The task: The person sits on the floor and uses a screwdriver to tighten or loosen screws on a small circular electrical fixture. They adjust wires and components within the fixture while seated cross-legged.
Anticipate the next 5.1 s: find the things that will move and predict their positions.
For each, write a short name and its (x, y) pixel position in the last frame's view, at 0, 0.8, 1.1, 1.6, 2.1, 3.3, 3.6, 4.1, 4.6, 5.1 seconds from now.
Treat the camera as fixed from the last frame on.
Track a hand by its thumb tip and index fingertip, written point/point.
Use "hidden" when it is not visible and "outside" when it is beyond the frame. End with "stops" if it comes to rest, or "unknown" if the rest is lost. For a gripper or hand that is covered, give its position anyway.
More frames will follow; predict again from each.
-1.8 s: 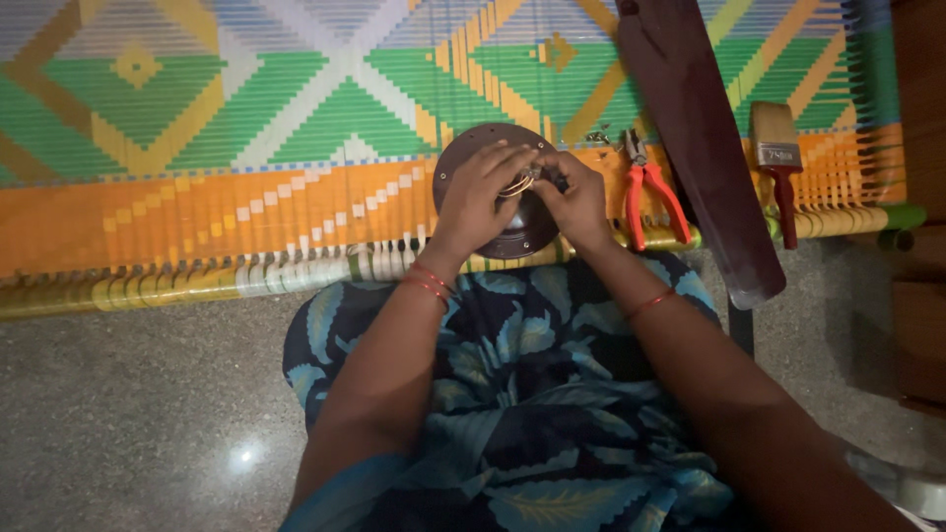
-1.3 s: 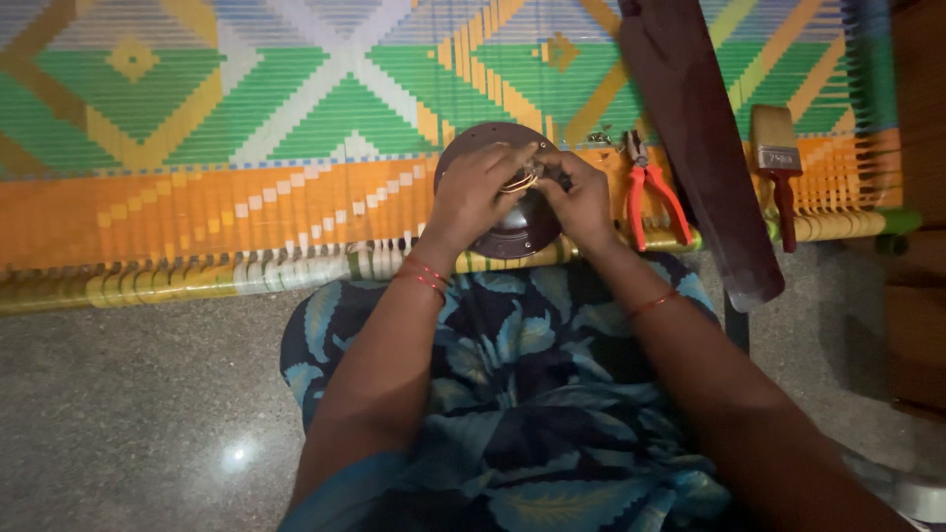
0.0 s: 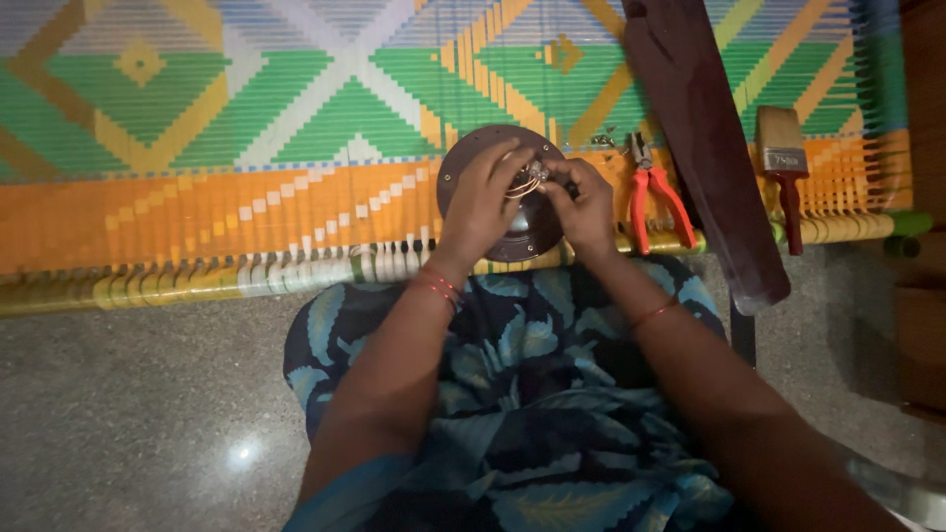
black-handled screwdriver: hidden hidden hidden hidden hidden (625, 196) (591, 184) (576, 178) stops
left hand: (517, 193)/(528, 151) (523, 193)/(517, 189) (521, 191)/(516, 187) (522, 191)/(521, 187) (521, 188)/(524, 173) (518, 192)/(520, 167) stops
right hand: (544, 185)/(547, 168) (542, 190)/(546, 169) (541, 189)/(547, 170) (541, 192)/(548, 174) (541, 193)/(548, 166) (619, 204)/(643, 167) (587, 191)/(609, 155) (571, 185)/(587, 153) (569, 189)/(580, 157) (561, 189)/(574, 154)

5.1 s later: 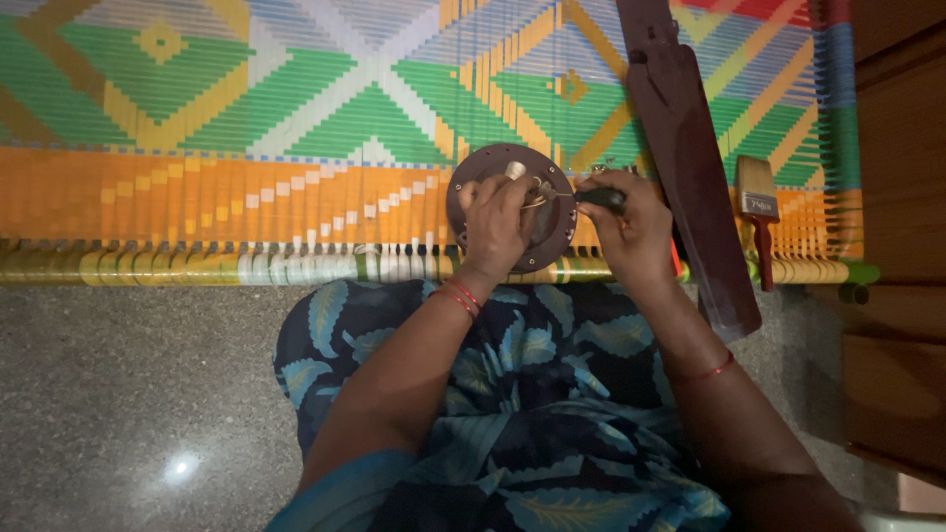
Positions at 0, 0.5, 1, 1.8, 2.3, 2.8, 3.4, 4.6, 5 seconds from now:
right hand: (579, 204)/(595, 173) (570, 207)/(576, 171) (564, 204)/(573, 163) (580, 197)/(572, 160) (565, 208)/(573, 169) (569, 201)/(576, 167) (571, 198)/(572, 162) (593, 194)/(589, 162) (579, 191)/(585, 171)

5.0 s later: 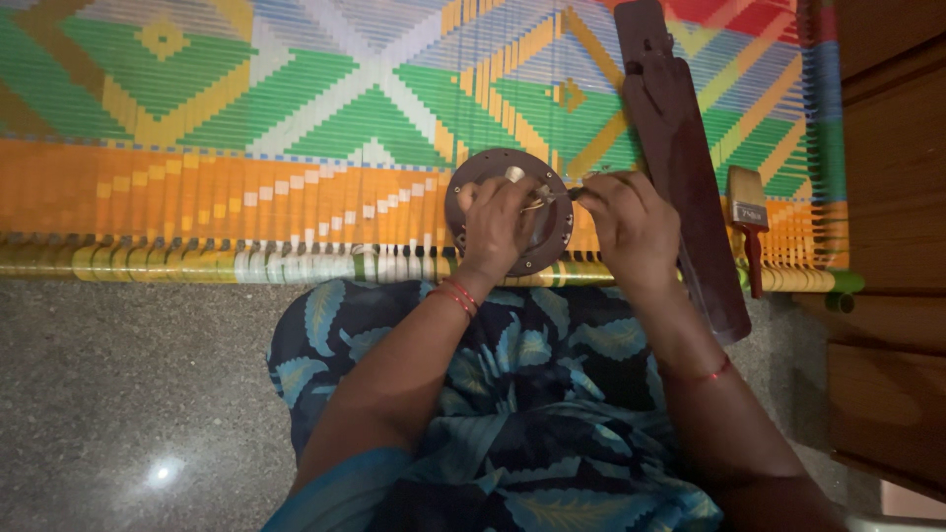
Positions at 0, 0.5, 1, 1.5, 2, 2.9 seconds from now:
right hand: (580, 194)/(587, 175) (577, 197)/(596, 174) (560, 192)/(609, 210) (575, 180)/(616, 196) (573, 185)/(594, 157) (586, 205)/(588, 190)

